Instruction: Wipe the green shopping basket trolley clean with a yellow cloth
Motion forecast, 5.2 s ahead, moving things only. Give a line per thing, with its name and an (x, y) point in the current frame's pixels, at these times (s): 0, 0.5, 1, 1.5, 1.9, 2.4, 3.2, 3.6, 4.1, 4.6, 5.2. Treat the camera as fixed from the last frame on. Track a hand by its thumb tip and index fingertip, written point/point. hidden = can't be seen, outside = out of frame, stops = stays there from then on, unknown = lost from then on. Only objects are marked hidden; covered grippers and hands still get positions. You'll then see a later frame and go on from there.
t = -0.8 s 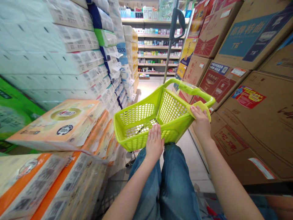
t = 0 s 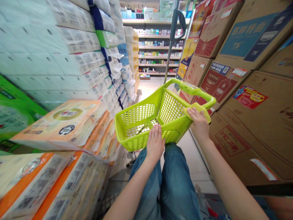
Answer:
yellow cloth: (198, 112) (172, 125) (200, 111) (175, 123) (195, 114) (185, 119) (176, 122) (193, 114) (179, 121) (176, 122) (197, 113)
right hand: (194, 121)/(185, 109) (165, 134)/(157, 123) (196, 119)/(189, 107) (173, 133)/(161, 123) (189, 123)/(182, 111) (182, 128)/(172, 119) (174, 133)/(163, 123) (188, 124)/(182, 111) (177, 131)/(167, 121) (171, 131)/(163, 120) (192, 122)/(185, 109)

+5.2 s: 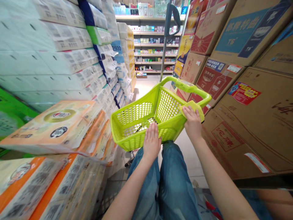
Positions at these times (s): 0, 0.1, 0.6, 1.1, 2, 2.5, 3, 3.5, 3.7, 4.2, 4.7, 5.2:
yellow cloth: (193, 110) (189, 113) (181, 117) (170, 121) (168, 123) (168, 123) (186, 114) (179, 118) (191, 110) (166, 123) (189, 111) (168, 122)
right hand: (189, 120)/(182, 107) (182, 123)/(175, 110) (177, 127)/(167, 117) (165, 131)/(158, 120) (160, 130)/(154, 122) (163, 130)/(156, 120) (182, 119)/(175, 110) (175, 123)/(167, 116) (190, 116)/(182, 106) (162, 131)/(156, 121) (189, 119)/(182, 108) (168, 130)/(160, 121)

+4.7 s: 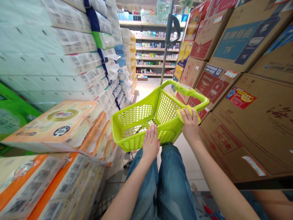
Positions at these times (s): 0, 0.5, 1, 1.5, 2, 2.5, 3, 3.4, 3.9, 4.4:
yellow cloth: (188, 114) (167, 124) (174, 121) (186, 115) (165, 126) (184, 116) (173, 120) (177, 120) (172, 121) (164, 126)
right hand: (187, 121)/(181, 110) (167, 131)/(160, 122) (171, 129)/(165, 118) (186, 122)/(178, 113) (161, 133)/(156, 124) (180, 123)/(175, 113) (172, 127)/(165, 120) (174, 126)/(167, 116) (171, 128)/(163, 120) (162, 130)/(158, 121)

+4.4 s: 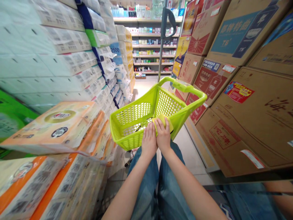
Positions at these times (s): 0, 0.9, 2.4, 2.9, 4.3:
yellow cloth: (163, 123) (162, 123) (184, 111) (187, 109) (197, 103)
left hand: (155, 136)/(154, 123) (155, 137)/(154, 123) (156, 137)/(155, 122) (170, 128)/(170, 112) (173, 126)/(175, 112)
right hand: (160, 127)/(156, 119) (161, 128)/(156, 120) (184, 119)/(175, 110) (187, 119)/(179, 107) (194, 111)/(189, 100)

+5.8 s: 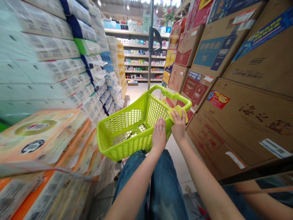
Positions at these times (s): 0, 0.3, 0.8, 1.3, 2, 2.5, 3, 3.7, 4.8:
yellow cloth: (178, 114) (180, 113) (175, 117) (187, 106) (183, 106) (174, 118) (181, 111) (188, 104) (172, 118)
right hand: (176, 122)/(170, 112) (180, 118)/(172, 111) (173, 124)/(166, 115) (187, 112)/(181, 104) (183, 113)/(177, 106) (170, 125)/(163, 117) (180, 119)/(175, 109) (187, 114)/(184, 102) (172, 127)/(165, 117)

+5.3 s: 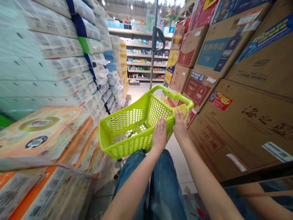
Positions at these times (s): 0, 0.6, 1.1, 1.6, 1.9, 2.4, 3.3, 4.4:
yellow cloth: (181, 111) (188, 105) (183, 108) (174, 117) (188, 104) (176, 116) (188, 106) (178, 120)
left hand: (164, 132)/(165, 120) (163, 133)/(165, 120) (163, 133)/(165, 120) (164, 133)/(165, 121) (163, 133)/(165, 120) (164, 133)/(165, 120) (164, 134)/(165, 120) (158, 138)/(161, 124)
right hand: (178, 121)/(174, 109) (187, 114)/(184, 103) (184, 116)/(177, 107) (171, 126)/(164, 116) (189, 113)/(183, 104) (174, 125)/(166, 116) (188, 114)/(181, 105) (175, 129)/(165, 120)

